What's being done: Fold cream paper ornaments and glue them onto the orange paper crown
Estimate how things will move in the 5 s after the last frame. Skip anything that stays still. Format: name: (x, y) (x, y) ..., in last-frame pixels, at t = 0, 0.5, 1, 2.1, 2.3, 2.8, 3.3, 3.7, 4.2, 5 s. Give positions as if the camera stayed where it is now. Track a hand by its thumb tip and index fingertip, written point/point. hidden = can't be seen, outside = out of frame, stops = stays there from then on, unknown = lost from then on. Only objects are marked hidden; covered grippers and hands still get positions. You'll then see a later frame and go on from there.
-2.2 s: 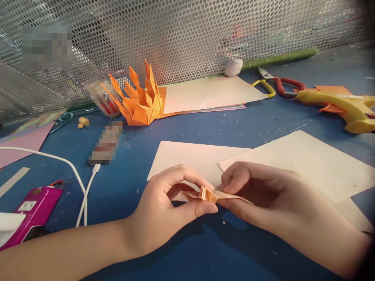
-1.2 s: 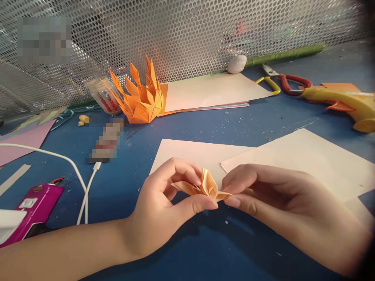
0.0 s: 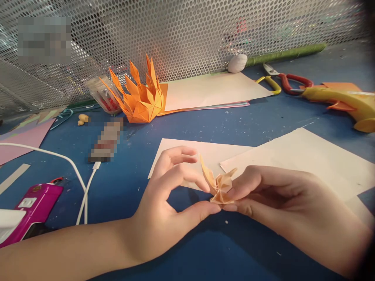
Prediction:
folded cream paper ornament: (220, 186) (217, 183) (215, 184) (214, 187) (213, 187) (216, 176) (213, 177) (215, 178) (213, 179) (210, 177)
left hand: (216, 205)/(211, 200) (217, 199)/(218, 207) (216, 206)/(218, 205) (217, 207)/(217, 218) (220, 208)/(217, 217) (216, 197)/(218, 200) (220, 202)/(213, 205) (216, 198)/(219, 197) (217, 211)/(210, 207) (217, 195)/(219, 190)
right hand: (218, 199)/(234, 206) (217, 208)/(224, 207) (217, 199)/(216, 201) (220, 198)/(219, 211) (225, 196)/(221, 211) (228, 192)/(224, 196) (225, 192)/(214, 200) (222, 190)/(219, 196) (217, 193)/(221, 196) (233, 194)/(216, 200)

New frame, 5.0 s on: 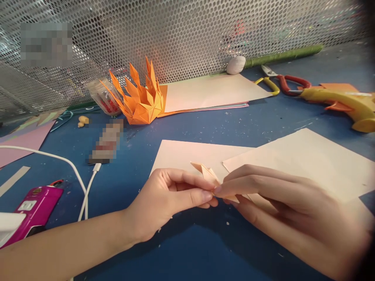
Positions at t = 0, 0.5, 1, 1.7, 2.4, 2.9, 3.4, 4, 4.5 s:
folded cream paper ornament: (211, 178) (215, 187) (210, 184) (208, 182) (209, 190) (214, 188) (220, 195) (220, 196) (217, 192)
left hand: (218, 196)/(220, 191) (229, 196)/(218, 193) (237, 197)/(210, 198) (220, 207)/(209, 205) (219, 200)/(195, 216) (221, 201)/(217, 191) (212, 207)/(213, 199) (235, 218)/(216, 210) (216, 204)/(213, 214)
right hand: (234, 195)/(217, 201) (232, 212)/(225, 218) (212, 215)/(219, 200) (211, 203)/(219, 208) (214, 209)/(227, 217) (219, 207)/(221, 208) (228, 218)/(229, 218) (241, 221)/(230, 221) (235, 211)/(226, 216)

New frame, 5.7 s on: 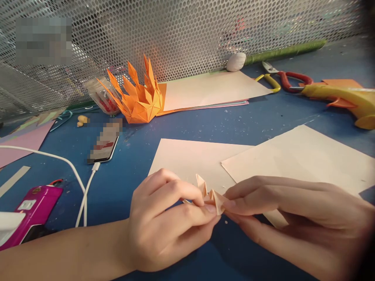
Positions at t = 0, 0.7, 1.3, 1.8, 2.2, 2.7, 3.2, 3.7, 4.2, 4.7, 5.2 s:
folded cream paper ornament: (213, 198) (213, 198) (216, 200) (214, 198) (216, 204) (218, 211) (224, 208) (219, 204) (214, 201) (210, 198) (218, 179)
left hand: (211, 207)/(213, 219) (205, 204)/(212, 216) (209, 203)/(212, 211) (214, 209)/(217, 210) (220, 214)/(221, 222) (229, 211)/(218, 210) (226, 214)/(224, 216) (221, 217)/(223, 223) (216, 218)/(224, 227) (222, 213)/(217, 215) (199, 188)/(206, 162)
right hand: (233, 213)/(230, 221) (236, 201)/(223, 214) (228, 212)/(240, 224) (228, 204)/(233, 219) (230, 205)/(234, 218) (230, 208)/(233, 220) (224, 204)/(223, 202) (224, 207)/(227, 212) (230, 214)/(239, 225) (227, 200)/(247, 213) (245, 171)/(262, 183)

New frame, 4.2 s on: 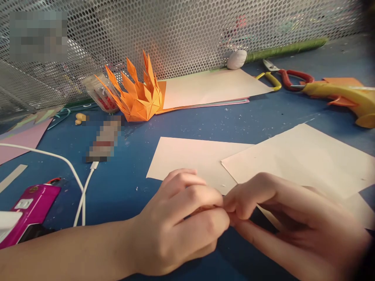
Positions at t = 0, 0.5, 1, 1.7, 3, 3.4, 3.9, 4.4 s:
folded cream paper ornament: (214, 200) (210, 197) (218, 178) (220, 202) (217, 190) (217, 193) (215, 201) (223, 204)
left hand: (216, 217)/(224, 226) (223, 212)/(217, 215) (199, 187)/(206, 161) (217, 203)/(222, 206) (232, 221)/(207, 202) (225, 214)/(208, 206) (221, 208)/(206, 212) (218, 207)/(213, 220)
right hand: (230, 213)/(240, 224) (227, 199)/(247, 212) (245, 170)/(263, 181) (237, 182)/(227, 183) (218, 197)/(212, 178) (213, 201)/(218, 207) (214, 209)/(215, 209) (229, 208)/(222, 215)

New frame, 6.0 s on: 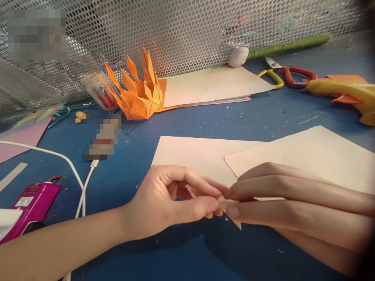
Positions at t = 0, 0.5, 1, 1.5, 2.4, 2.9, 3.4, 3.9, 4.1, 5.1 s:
folded cream paper ornament: (226, 207) (230, 211) (227, 211) (224, 206) (221, 205) (220, 193) (217, 198) (215, 194) (215, 192) (214, 198)
left hand: (224, 206)/(227, 200) (228, 214)/(223, 215) (224, 213)/(212, 210) (227, 212)/(214, 203) (231, 217)/(211, 212) (229, 201)/(210, 198) (227, 209)/(218, 218) (221, 203)/(217, 214) (218, 201)/(215, 213) (222, 208)/(215, 221)
right hand: (266, 221)/(228, 214) (267, 232)/(229, 231) (254, 225)/(224, 228) (252, 220)/(223, 229) (240, 211)/(232, 220) (237, 203)/(226, 203) (228, 199)/(231, 206) (224, 192)/(228, 201) (221, 193)/(222, 196) (227, 203)/(227, 211)

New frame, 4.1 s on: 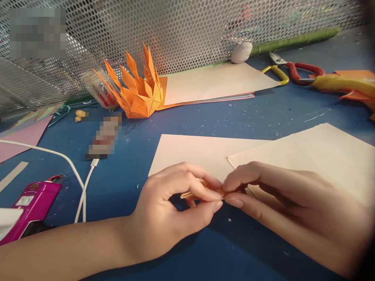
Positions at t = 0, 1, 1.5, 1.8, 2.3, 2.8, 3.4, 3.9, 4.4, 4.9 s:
folded cream paper ornament: (218, 193) (217, 199) (220, 200) (224, 193) (219, 195) (220, 207) (220, 213) (221, 223) (221, 226) (221, 229)
left hand: (221, 202)/(218, 215) (225, 209)/(218, 223) (232, 236)/(226, 220) (226, 226)/(220, 209) (230, 217)/(222, 195) (225, 218)/(218, 212) (227, 221)/(219, 224) (224, 220)/(212, 231) (224, 209)/(215, 210) (223, 218)/(221, 213)
right hand: (225, 194)/(226, 196) (231, 204)/(231, 213) (235, 204)/(239, 202) (238, 205)/(236, 202) (244, 196)/(237, 206) (248, 201)/(232, 210) (250, 222)/(231, 217) (240, 217)/(226, 226) (243, 211)/(249, 237) (237, 216)/(242, 234)

